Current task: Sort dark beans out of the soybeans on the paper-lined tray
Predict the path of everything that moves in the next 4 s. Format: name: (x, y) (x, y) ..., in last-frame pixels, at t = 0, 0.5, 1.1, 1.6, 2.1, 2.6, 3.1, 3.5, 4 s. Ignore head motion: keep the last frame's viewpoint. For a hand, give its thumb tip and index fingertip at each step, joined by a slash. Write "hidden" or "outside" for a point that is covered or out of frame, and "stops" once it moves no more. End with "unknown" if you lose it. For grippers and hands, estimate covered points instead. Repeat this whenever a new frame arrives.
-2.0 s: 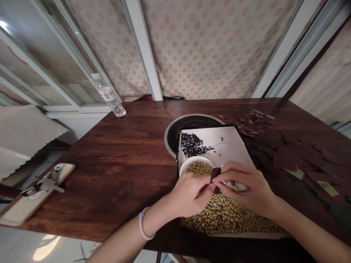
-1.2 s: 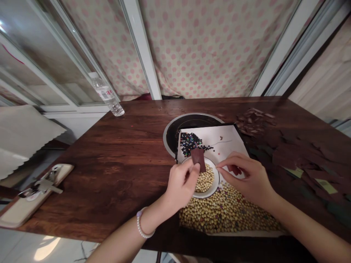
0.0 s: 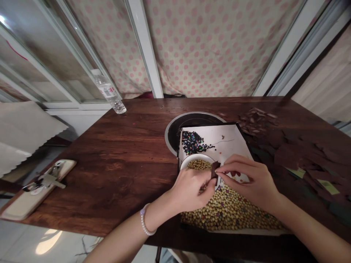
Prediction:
small brown sandpaper piece: (215, 170) (215, 171) (216, 170) (215, 173) (216, 172) (214, 173) (200, 158) (201, 160) (215, 174)
small bean: hidden hidden hidden hidden hidden hidden hidden (222, 181) (216, 175)
left hand: (213, 181)/(209, 189) (212, 182)/(210, 191) (211, 180)/(211, 187) (211, 183)/(209, 190) (210, 181)/(209, 190) (211, 185)/(208, 193) (200, 164)/(193, 177) (199, 164)/(192, 177) (209, 181)/(208, 193)
right hand: (223, 174)/(217, 175) (222, 176)/(216, 176) (222, 179)/(215, 178) (224, 177)/(217, 175) (223, 179)/(216, 178) (224, 179)/(218, 177) (228, 172)/(226, 174) (227, 181)/(224, 184) (224, 179)/(216, 179)

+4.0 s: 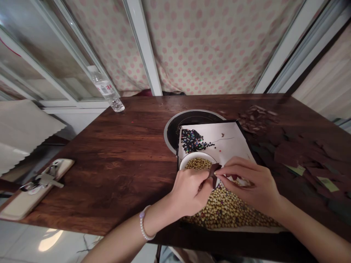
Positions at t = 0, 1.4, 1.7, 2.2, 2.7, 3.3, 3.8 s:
small brown sandpaper piece: (214, 172) (209, 167) (193, 154) (195, 155) (198, 155) stops
left hand: (209, 180)/(208, 191) (205, 171)/(202, 185) (193, 158)/(189, 174) (196, 159)/(192, 174) (199, 160)/(192, 174) stops
right hand: (223, 178)/(215, 178) (224, 174)/(219, 173) (229, 157)/(226, 152) (227, 186)/(233, 197) (234, 218)/(213, 219) (215, 228)/(207, 237) (222, 196)/(221, 191)

